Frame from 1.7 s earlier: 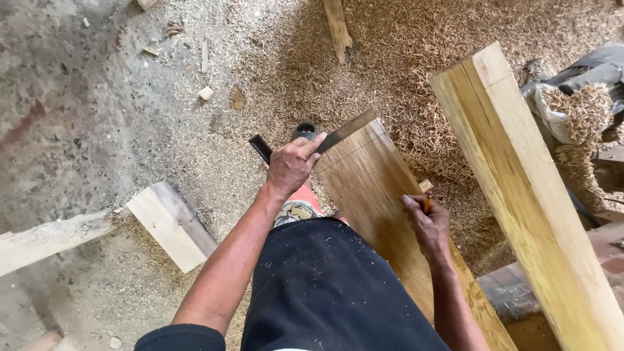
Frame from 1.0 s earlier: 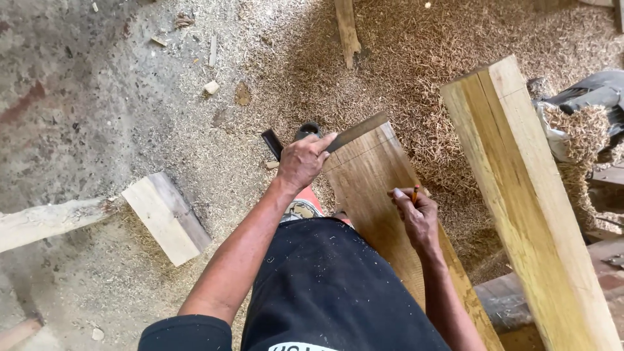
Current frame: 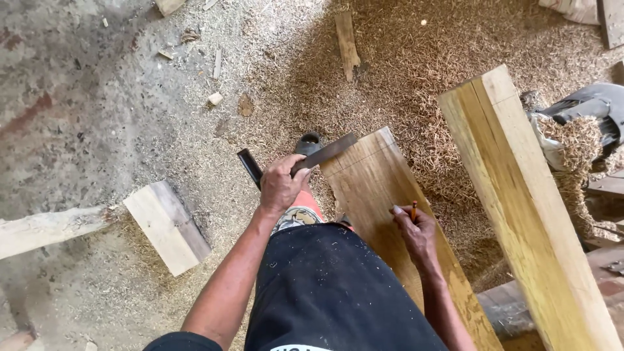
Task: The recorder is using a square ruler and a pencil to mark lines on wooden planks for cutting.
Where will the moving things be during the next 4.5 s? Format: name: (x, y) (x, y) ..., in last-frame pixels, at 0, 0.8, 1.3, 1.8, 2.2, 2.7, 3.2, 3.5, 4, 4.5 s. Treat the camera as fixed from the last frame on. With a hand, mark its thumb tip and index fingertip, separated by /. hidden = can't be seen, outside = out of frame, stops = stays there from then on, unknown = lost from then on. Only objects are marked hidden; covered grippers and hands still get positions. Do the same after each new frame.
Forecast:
metal try square with black handle: (308, 162) (320, 159) (318, 161) (336, 151) (337, 150) (336, 150) (339, 151) (340, 148) (334, 148) (319, 163)
orange pencil: (413, 212) (412, 209) (412, 209) (412, 209) (414, 207) (422, 177) (398, 145) stops
left hand: (309, 170)/(304, 159) (318, 166)/(315, 156) (317, 167)/(317, 157) (333, 158)/(332, 147) (336, 156)/(335, 147) (336, 156)/(336, 149) (336, 156)/(336, 149) (336, 156)/(337, 148) (332, 154)/(332, 146) (313, 169)/(310, 157)
right hand: (398, 209)/(393, 211) (395, 209)/(391, 211) (395, 206)/(391, 210) (395, 206)/(391, 210) (398, 206)/(393, 210) (424, 161)/(401, 175) (385, 142)/(384, 140) (381, 142)/(381, 140) stops

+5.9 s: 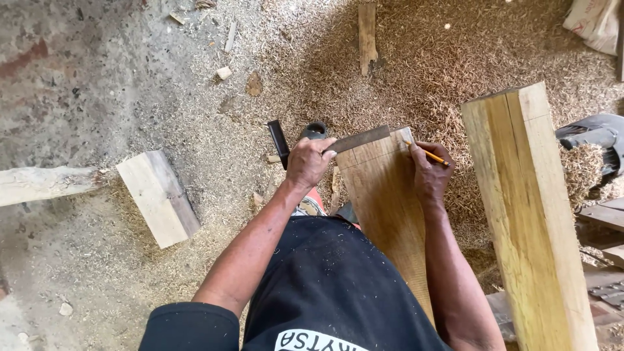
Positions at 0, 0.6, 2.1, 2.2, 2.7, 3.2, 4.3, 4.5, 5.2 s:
metal try square with black handle: (339, 146) (341, 160) (346, 156) (347, 156) (347, 156) (320, 128) (409, 225) (425, 230) (421, 235)
orange pencil: (430, 154) (428, 165) (425, 179) (426, 172) (421, 157) (422, 159) (413, 290) (421, 291) (412, 284)
left hand: (334, 154)/(335, 141) (337, 164)/(337, 151) (340, 165)/(341, 148) (340, 166)/(341, 148) (341, 167)/(343, 151) (321, 141)/(316, 130) (399, 178)/(396, 184) (414, 181)/(407, 180) (415, 188)/(405, 189)
right hand: (415, 146)/(416, 144) (414, 155)/(414, 154) (411, 170)/(411, 169) (412, 164)/(412, 162) (408, 150)/(408, 150) (408, 153)/(409, 150) (399, 270)/(394, 270) (407, 274)/(404, 275) (407, 268)/(413, 280)

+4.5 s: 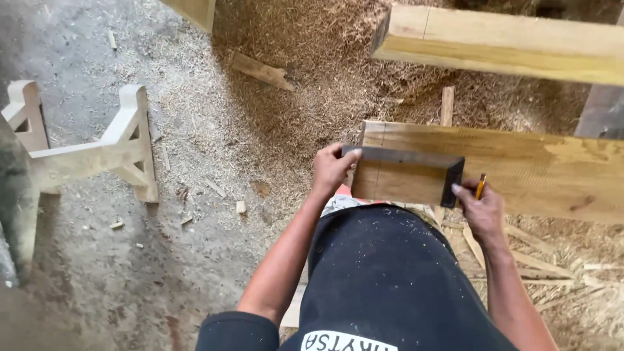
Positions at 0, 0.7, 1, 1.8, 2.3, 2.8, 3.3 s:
metal try square with black handle: (414, 158) (420, 161) (420, 161) (419, 158) (436, 160) stops
orange pencil: (480, 187) (469, 189) (472, 187) (461, 160) (396, 135) (392, 137) (391, 138)
right hand: (453, 192)/(455, 193) (449, 187)/(467, 185) (450, 186)/(466, 185) (459, 150)/(444, 164) (379, 141)/(380, 139) stops

